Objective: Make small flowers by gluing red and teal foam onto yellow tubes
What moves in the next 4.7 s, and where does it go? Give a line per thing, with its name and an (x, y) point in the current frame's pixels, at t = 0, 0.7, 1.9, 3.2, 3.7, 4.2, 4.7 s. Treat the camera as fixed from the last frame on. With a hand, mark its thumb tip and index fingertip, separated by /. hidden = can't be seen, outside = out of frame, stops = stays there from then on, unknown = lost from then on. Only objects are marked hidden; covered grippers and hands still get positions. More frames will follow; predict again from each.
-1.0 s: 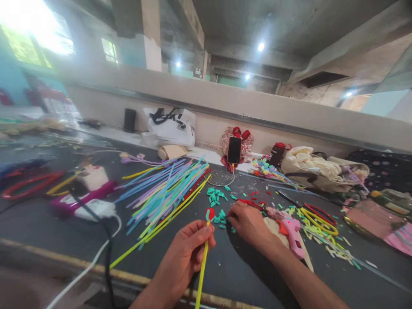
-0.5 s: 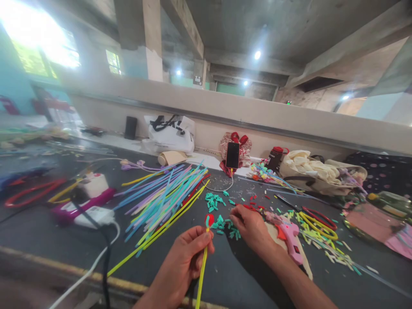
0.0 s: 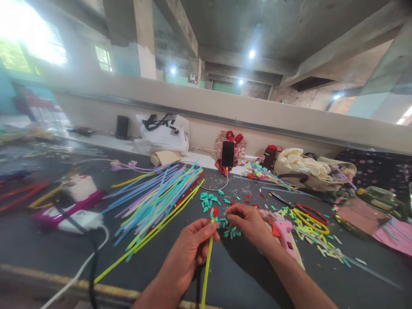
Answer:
yellow tube with red and teal foam flower: (208, 257) (212, 263) (215, 269) (210, 264) (213, 257) (217, 257) (220, 259)
small teal foam piece: (225, 215) (221, 229) (224, 233) (219, 228) (222, 226) (223, 230) (218, 225)
left hand: (217, 222)/(216, 236) (219, 229)/(217, 239) (223, 230)/(221, 246) (217, 225)/(218, 239) (219, 228)/(218, 234) (221, 227)/(219, 232) (219, 228)/(216, 226)
right hand: (229, 217)/(225, 218) (224, 234)/(223, 237) (226, 233)/(225, 236) (224, 229)/(223, 232) (225, 230)/(223, 233) (229, 236)/(224, 238) (226, 231)/(221, 234)

